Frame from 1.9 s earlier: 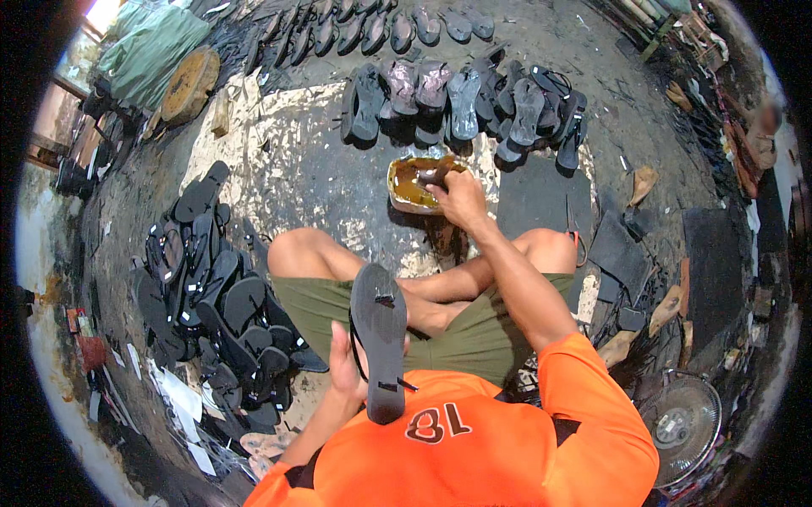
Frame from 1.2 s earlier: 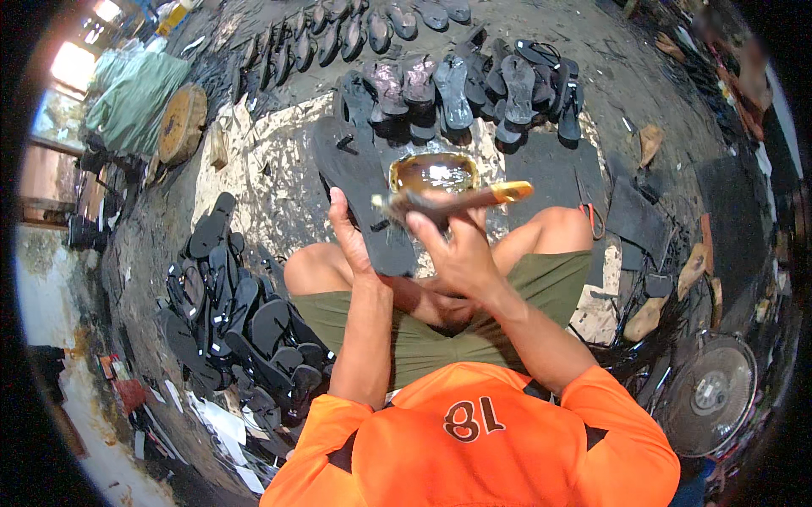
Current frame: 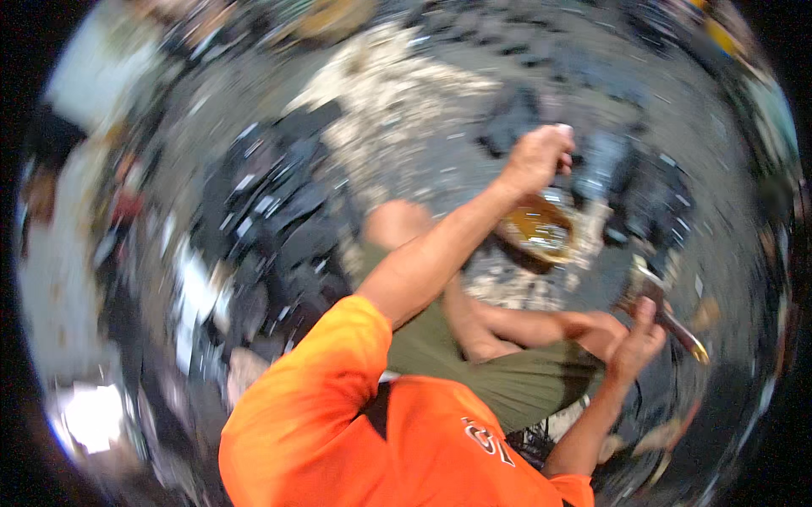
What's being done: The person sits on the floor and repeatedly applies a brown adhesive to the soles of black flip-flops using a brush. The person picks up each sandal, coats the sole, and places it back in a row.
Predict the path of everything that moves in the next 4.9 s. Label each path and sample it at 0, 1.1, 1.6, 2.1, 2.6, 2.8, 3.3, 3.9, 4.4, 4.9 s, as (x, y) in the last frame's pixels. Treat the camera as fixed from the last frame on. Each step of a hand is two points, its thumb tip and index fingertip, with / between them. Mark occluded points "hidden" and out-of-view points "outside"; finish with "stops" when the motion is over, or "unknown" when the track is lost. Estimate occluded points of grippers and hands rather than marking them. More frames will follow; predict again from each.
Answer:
wooden glue brush with yellow tip: (667, 317) (604, 222) (586, 257) (527, 283) (553, 215) (583, 218) (561, 263) (509, 250) (619, 265) (635, 234)
black flip-flop: hidden (377, 254) (438, 267) (465, 294) (447, 334) (449, 332) (501, 212) (476, 191) (451, 98) (463, 104)
left hand: (562, 136)/(568, 141) (379, 278)/(359, 222) (390, 230)/(430, 215) (395, 247)/(457, 223) (402, 283)/(460, 290) (425, 325)/(450, 321) (469, 185)/(512, 191) (448, 161)/(489, 171) (438, 94)/(440, 110) (258, 153)/(249, 156)
right hand: (645, 297)/(639, 297) (578, 221)/(587, 213) (548, 251)/(543, 229) (480, 288)/(497, 263) (538, 231)/(550, 224) (559, 215)/(568, 208) (512, 262)/(526, 245) (474, 266)/(483, 238) (595, 257)/(603, 244) (616, 228)/(616, 221)

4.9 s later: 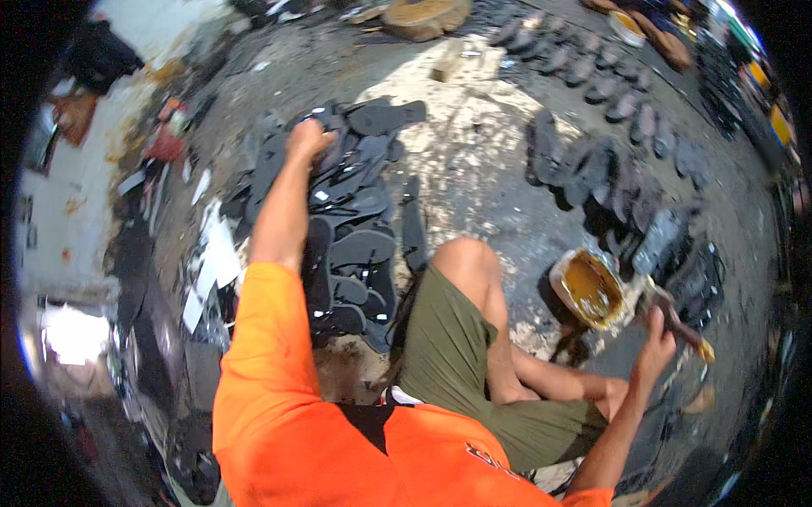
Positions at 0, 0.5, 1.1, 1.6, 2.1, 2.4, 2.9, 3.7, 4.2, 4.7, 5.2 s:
wooden glue brush with yellow tip: (672, 319) (626, 284) (660, 330) (692, 352) (580, 338) (656, 334) (593, 359) (572, 337) (669, 359) (651, 305) (648, 306)
black flip-flop: (326, 137) (314, 139) (459, 278) (468, 283) (510, 327) (496, 373) (534, 271) (547, 234) (555, 140) stops
black flip-flop: hidden hidden hidden hidden hidden hidden hidden hidden hidden (308, 170) (446, 275)
left hand: (329, 136)/(317, 136) (312, 144)/(310, 130) (456, 309)/(466, 270) (472, 253)/(491, 243) (499, 277)/(549, 282) (492, 343)/(543, 339) (515, 264)/(569, 266) (546, 207)/(572, 230) (504, 147)/(504, 150) (308, 174)/(306, 172) (451, 275)/(452, 253)
right hand: (658, 310)/(659, 302) (609, 284)/(621, 278) (641, 328)/(649, 321) (676, 332)/(670, 314) (540, 336)/(566, 318) (623, 324)/(628, 309) (559, 354)/(575, 334) (538, 343)/(549, 321) (657, 350)/(661, 341) (625, 297)/(627, 289) (623, 307)/(632, 297)

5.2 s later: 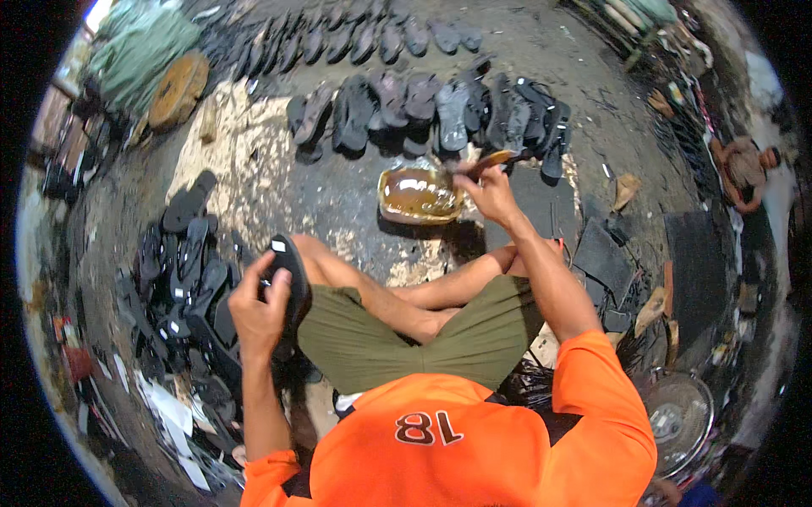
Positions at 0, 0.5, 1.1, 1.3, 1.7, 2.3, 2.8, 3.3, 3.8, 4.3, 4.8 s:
wooden glue brush with yellow tip: (482, 165) (505, 170) (393, 241) (405, 213) (489, 216) (395, 202) (558, 224) (555, 197) (449, 173) (514, 173) (493, 170)
black flip-flop: (287, 281) (300, 268) (334, 274) (346, 276) (349, 281) (364, 236) (433, 124) (420, 96) stops
black flip-flop: hidden hidden hidden hidden hidden hidden hidden hidden (181, 347) (276, 281) (282, 265)
left hand: (281, 277)/(272, 261) (265, 264)/(286, 246) (278, 269)/(316, 234) (295, 274)/(341, 242) (312, 281)/(354, 268) (317, 222)/(359, 208) (404, 103)/(431, 111) (226, 248)/(231, 254) (191, 374)/(184, 368) (266, 288)/(253, 266) (242, 260)/(269, 245)
right hand: (460, 184)/(462, 170) (462, 174)/(460, 166) (355, 275)/(361, 241) (373, 235)/(381, 205) (441, 229)/(438, 220) (368, 241)/(366, 213) (509, 234)/(524, 206) (544, 191)/(542, 209) (437, 192)/(448, 184) (500, 188)/(509, 177) (458, 174)/(446, 178)

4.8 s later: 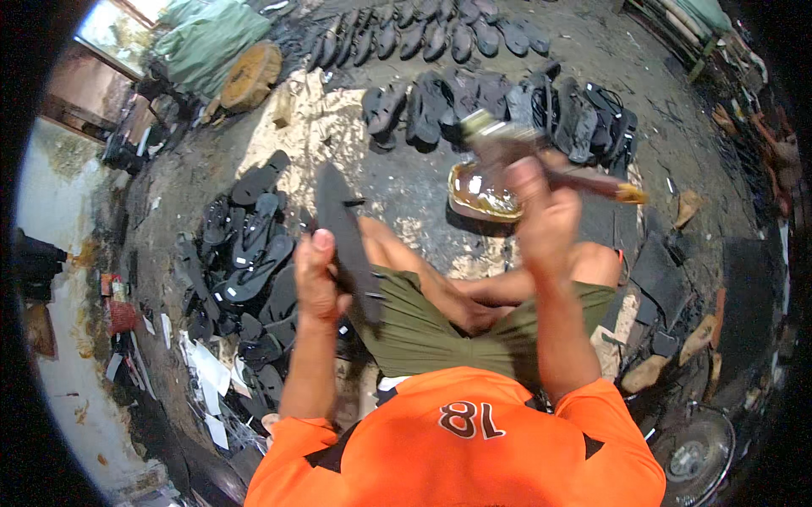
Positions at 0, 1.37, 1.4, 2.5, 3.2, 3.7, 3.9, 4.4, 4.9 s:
wooden glue brush with yellow tip: (552, 167) (478, 259) (475, 275) (605, 194) (498, 180) (614, 150) (568, 166) (456, 237) (543, 217)
black flip-flop: (349, 243) (395, 216) (387, 210) (409, 116) stops
black flip-flop: hidden hidden hidden (257, 271) (245, 266) (356, 246) (359, 253) (407, 269) (406, 257)
black flip-flop: hidden hidden hidden (253, 233) (280, 227) (322, 172) stops
left hand: (311, 232)/(339, 223) (358, 199)/(409, 188) (353, 195)/(405, 185) (296, 162)/(310, 184) (228, 278)/(209, 260) (372, 262)/(341, 223) (332, 226)/(353, 218) (351, 239)/(393, 216) (382, 258)/(424, 247)
right hand: (519, 169)/(508, 173) (442, 277)/(446, 249) (437, 292)/(439, 262) (587, 193)/(586, 192) (494, 195)/(506, 189) (588, 147)/(588, 140) (531, 169)/(525, 160) (421, 258)/(427, 235) (513, 221)/(507, 221)

